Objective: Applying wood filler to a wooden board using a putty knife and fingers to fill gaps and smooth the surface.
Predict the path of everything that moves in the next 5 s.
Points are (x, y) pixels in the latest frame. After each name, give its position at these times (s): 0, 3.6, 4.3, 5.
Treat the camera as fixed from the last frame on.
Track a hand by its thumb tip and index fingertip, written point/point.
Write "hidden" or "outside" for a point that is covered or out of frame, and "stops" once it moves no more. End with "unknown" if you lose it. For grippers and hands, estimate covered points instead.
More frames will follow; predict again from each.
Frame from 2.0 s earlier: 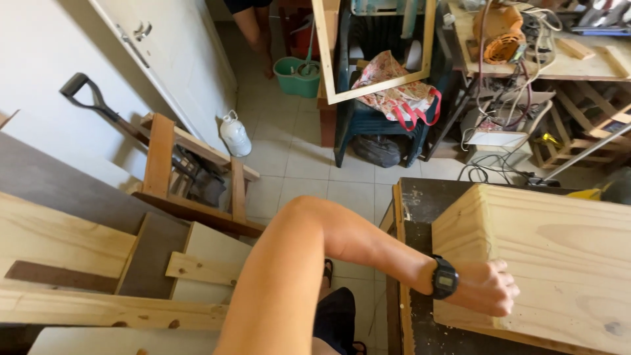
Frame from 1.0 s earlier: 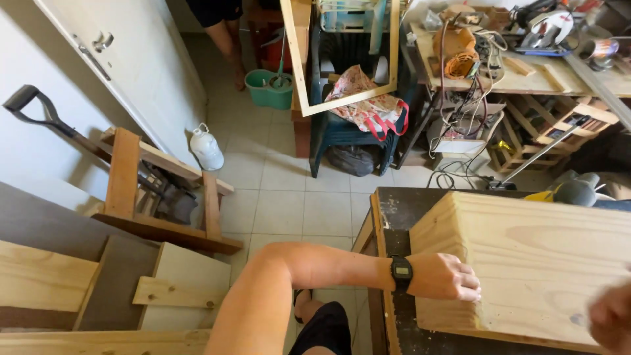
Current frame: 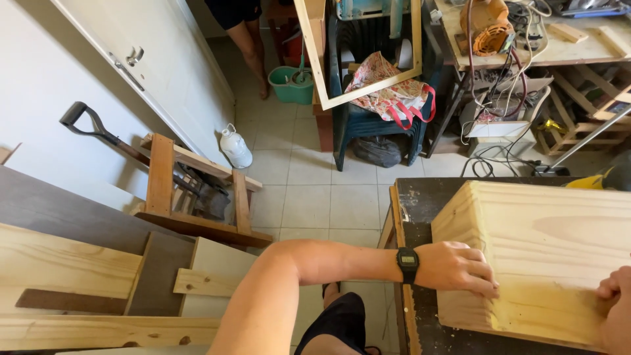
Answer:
left hand: (485, 290)/(498, 291) (485, 294)/(508, 296) (502, 313)/(502, 266) (493, 309)/(493, 270)

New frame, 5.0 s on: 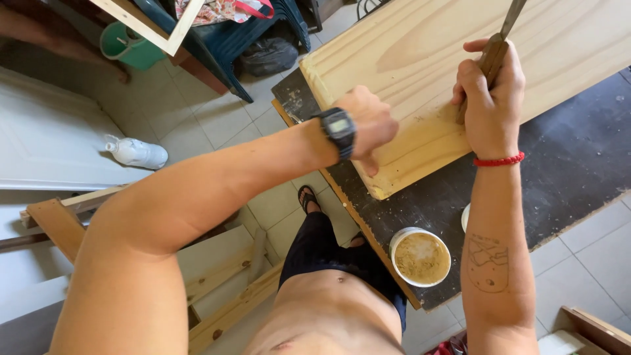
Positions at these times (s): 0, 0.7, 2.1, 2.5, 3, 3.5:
wooden-handled putty knife: (499, 41) (498, 43) (487, 75) (470, 98) stops
left hand: (376, 179)/(360, 142) (361, 199)/(362, 151) (359, 180)/(344, 127) (370, 215)/(377, 171) (367, 198)/(374, 162) (369, 191)/(373, 161)
right hand: (471, 66)/(468, 54) (470, 65)/(467, 51) (470, 70)/(464, 92) (471, 65)/(468, 91) (475, 63)/(472, 91) (481, 66)/(477, 86)

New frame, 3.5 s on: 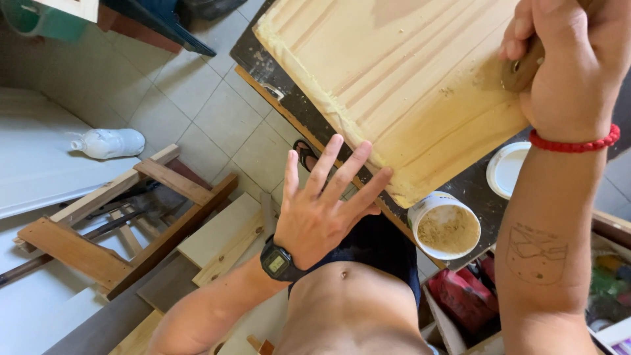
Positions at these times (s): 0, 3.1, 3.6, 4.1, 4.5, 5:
wooden-handled putty knife: (530, 54) hidden hidden hidden outside outside
left hand: (388, 199)/(390, 169) (370, 185)/(386, 159) (363, 178)/(389, 156) (356, 174)/(377, 149) (370, 189)/(396, 157) (340, 192)/(338, 167)

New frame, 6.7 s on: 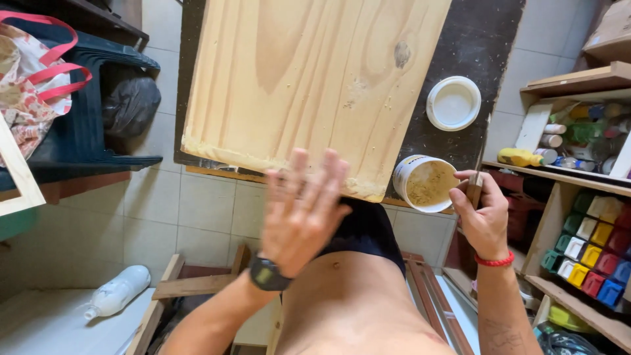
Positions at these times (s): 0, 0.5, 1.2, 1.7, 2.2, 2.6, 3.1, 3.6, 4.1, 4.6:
wooden-handled putty knife: (476, 177) (482, 162) (487, 151) (481, 147) (460, 140) (408, 143) (397, 138) (394, 134) (394, 131) (399, 134)
left hand: (352, 204)/(345, 165) (406, 230)/(393, 166) (372, 134)/(315, 58) (391, 150)/(348, 76) (421, 227)/(418, 169) (421, 210)/(399, 131) (402, 230)/(385, 124) (403, 237)/(382, 120) stops
right hand: (452, 191)/(456, 180) (457, 179)/(461, 168) (464, 169)/(466, 156) (461, 167)/(462, 155) (465, 177)/(466, 136) (433, 198)/(415, 146) (405, 206)/(399, 147) (405, 203)/(396, 138) (406, 197)/(396, 135) (410, 200)/(400, 136)

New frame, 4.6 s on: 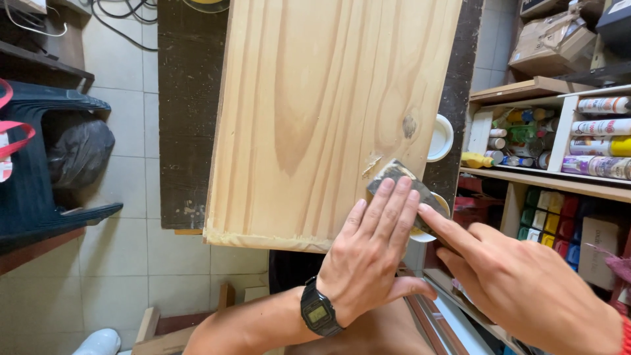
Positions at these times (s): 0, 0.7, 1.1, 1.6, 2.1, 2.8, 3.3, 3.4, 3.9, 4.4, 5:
wooden-handled putty knife: (422, 199) (410, 183) (434, 205) (425, 197) (417, 188) (433, 196) (431, 194) (422, 190) (420, 190) (409, 174) (480, 215)
left hand: (437, 291)/(413, 191) (433, 277)/(402, 177) (459, 291)/(431, 204) (445, 276)/(423, 194) (445, 275)/(412, 185) (460, 273)/(426, 193) (456, 271)/(424, 193) (455, 268)/(419, 189) (448, 282)/(413, 186) (447, 259)/(400, 171) (378, 217)/(326, 141)
right hand: (442, 261)/(421, 199) (433, 242)/(410, 184) (458, 267)/(436, 208) (454, 256)/(426, 195) (447, 245)/(415, 186) (460, 250)/(431, 193) (454, 254)/(429, 197) (450, 249)/(426, 193) (446, 248)/(421, 188) (438, 226)/(406, 175) (503, 248)/(485, 205)

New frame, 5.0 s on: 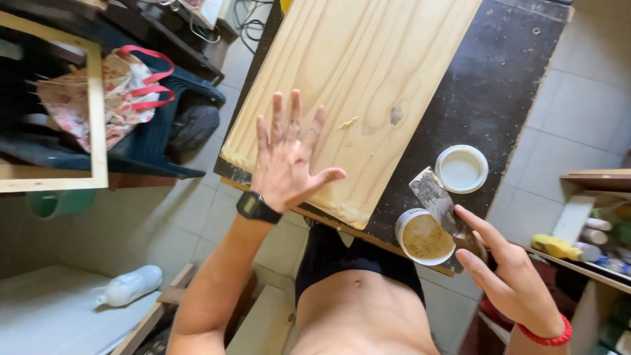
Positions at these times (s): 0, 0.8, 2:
wooden-handled putty knife: (449, 215) (446, 221) (441, 225)
left hand: (342, 174)/(319, 105) (372, 184)/(359, 110) (353, 141)/(378, 51)
right hand: (462, 252)/(457, 208) (459, 258)/(455, 213) (452, 258)/(446, 217)

